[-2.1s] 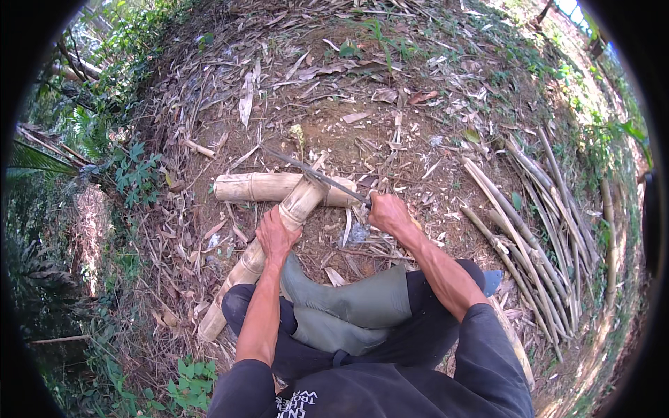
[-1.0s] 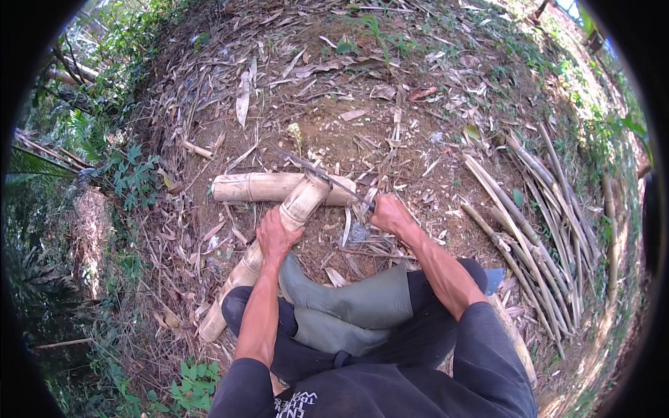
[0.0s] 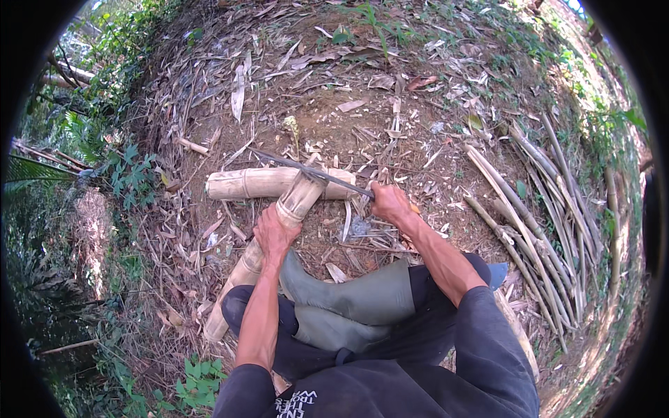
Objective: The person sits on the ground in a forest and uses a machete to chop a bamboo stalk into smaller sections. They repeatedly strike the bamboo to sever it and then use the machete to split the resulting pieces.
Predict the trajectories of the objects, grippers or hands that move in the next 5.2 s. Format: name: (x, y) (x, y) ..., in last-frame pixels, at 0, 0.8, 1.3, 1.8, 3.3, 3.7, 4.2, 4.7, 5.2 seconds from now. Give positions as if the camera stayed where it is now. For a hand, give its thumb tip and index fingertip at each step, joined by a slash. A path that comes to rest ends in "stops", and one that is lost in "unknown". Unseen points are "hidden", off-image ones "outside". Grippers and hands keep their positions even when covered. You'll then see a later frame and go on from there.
machete: (326, 177) (228, 188) (265, 178) (296, 174) (508, 222) (496, 233) (486, 238) (495, 240) (496, 239)
left hand: (300, 224)/(279, 204) (297, 224)/(274, 204) (290, 220)/(270, 204) (289, 223)/(266, 203) outside (222, 273)/(206, 258) (253, 273)/(239, 251) (254, 287)/(257, 269) (247, 285)/(253, 269)
right hand: (360, 200)/(362, 194) (306, 216)/(306, 204) (327, 212)/(327, 203) (350, 210)/(349, 203) (485, 254)/(487, 258) (479, 264)/(481, 264) (470, 276)/(472, 276) (478, 272)/(477, 271) (480, 272)/(478, 271)

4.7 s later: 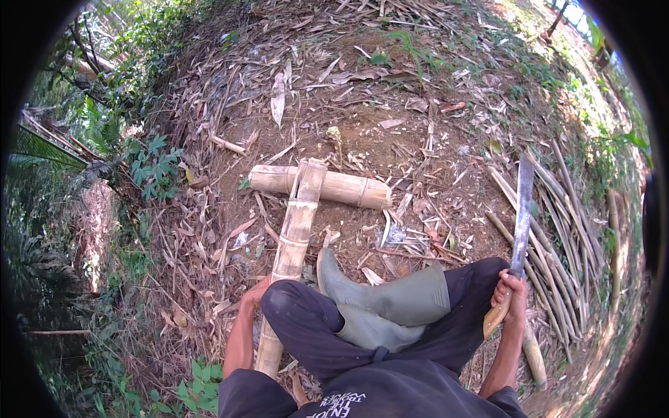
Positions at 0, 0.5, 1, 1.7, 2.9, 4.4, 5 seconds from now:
machete: (520, 246) (520, 244) (517, 245) (421, 169) (354, 177) (361, 163) (364, 191)
left hand: (286, 288)/(288, 271) (278, 286)/(283, 271) (272, 244)/(254, 230) (325, 228)/(301, 201) (332, 225)/(306, 202) (332, 228)/(313, 204) (335, 223)/(310, 197)
right hand: (506, 273)/(504, 273) (508, 274)/(505, 274) (504, 272)/(500, 275) (424, 233)/(424, 233) (375, 209)/(382, 210) (384, 208)/(389, 209) (387, 222)/(394, 228)

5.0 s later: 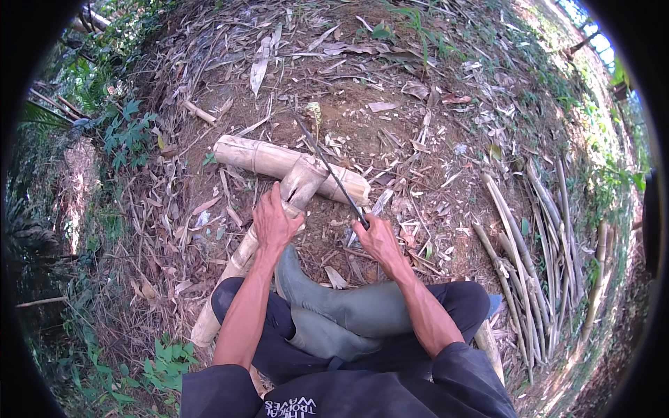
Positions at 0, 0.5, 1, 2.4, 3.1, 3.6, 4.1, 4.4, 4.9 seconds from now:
machete: (337, 182) (323, 158) (321, 153) (335, 132) (350, 192) (341, 193) (332, 177) (345, 197) (341, 194)
right hand: (358, 222)/(365, 228) (354, 213)/(359, 216) (354, 214)/(358, 216) (353, 219)/(355, 219) (366, 230)/(371, 231) (358, 233)/(362, 235) (358, 226)/(363, 231) (363, 228)/(365, 232) (363, 231)/(364, 239)

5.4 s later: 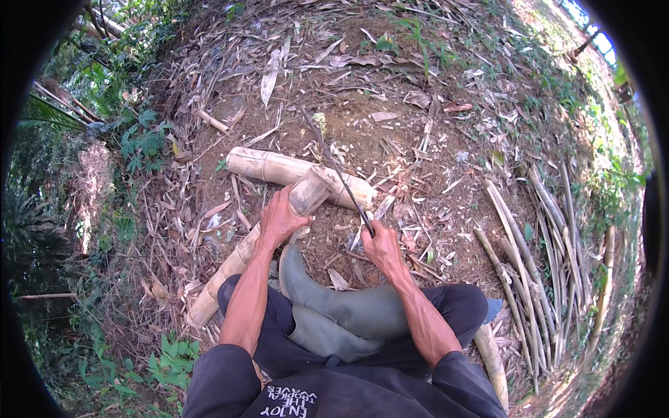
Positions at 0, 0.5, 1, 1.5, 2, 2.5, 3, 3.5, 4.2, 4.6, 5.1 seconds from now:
machete: (344, 183) (348, 194) (348, 194) (351, 199) (347, 198) (340, 148) (343, 158) (345, 191) (341, 183) (368, 127) (376, 135)
right hand: (366, 228)/(367, 232) (368, 227)/(372, 231) (363, 227)/(368, 232) (368, 231)/(372, 236) (366, 231)/(369, 236) (355, 217)/(360, 225) (358, 226)/(363, 230) (366, 233)/(368, 237) (362, 226)/(365, 232) (353, 212)/(354, 221) (356, 220)/(360, 226)

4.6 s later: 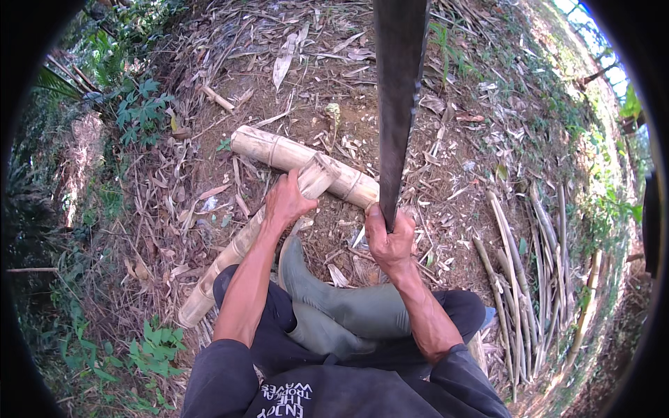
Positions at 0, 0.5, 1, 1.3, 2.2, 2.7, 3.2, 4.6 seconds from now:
machete: (395, 125) (400, 135) (381, 157) (358, 144) (353, 172) (356, 191) (360, 185) (371, 147)
right hand: (370, 209)/(368, 218) (371, 218)/(373, 224) (374, 225)/(376, 232) (374, 214)/(373, 219) (375, 218)/(377, 225) (376, 230)/(380, 236) (375, 224)/(376, 228) (372, 220)/(373, 227)

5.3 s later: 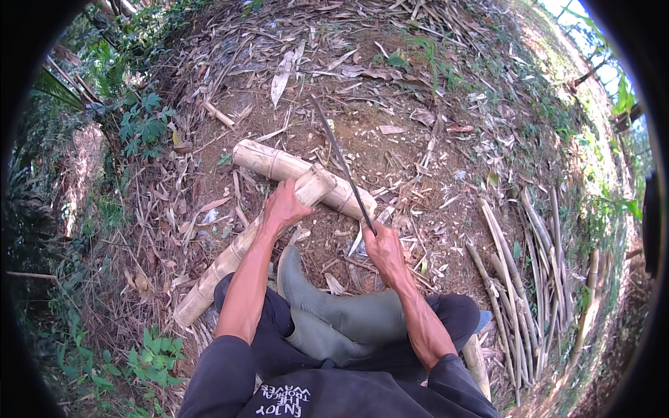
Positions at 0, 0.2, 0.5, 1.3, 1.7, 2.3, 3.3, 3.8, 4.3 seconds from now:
machete: (350, 178) (394, 145) (343, 166) (357, 209) (354, 198) (357, 202) (353, 207) (359, 207) (355, 199)
right hand: (367, 227)/(368, 234) (366, 223)/(362, 229) (363, 225)/(366, 232) (367, 239)/(372, 247) (367, 233)/(370, 240) (375, 234)/(379, 240) (369, 242)/(374, 248) (375, 233)/(380, 240) (372, 230)/(378, 237)

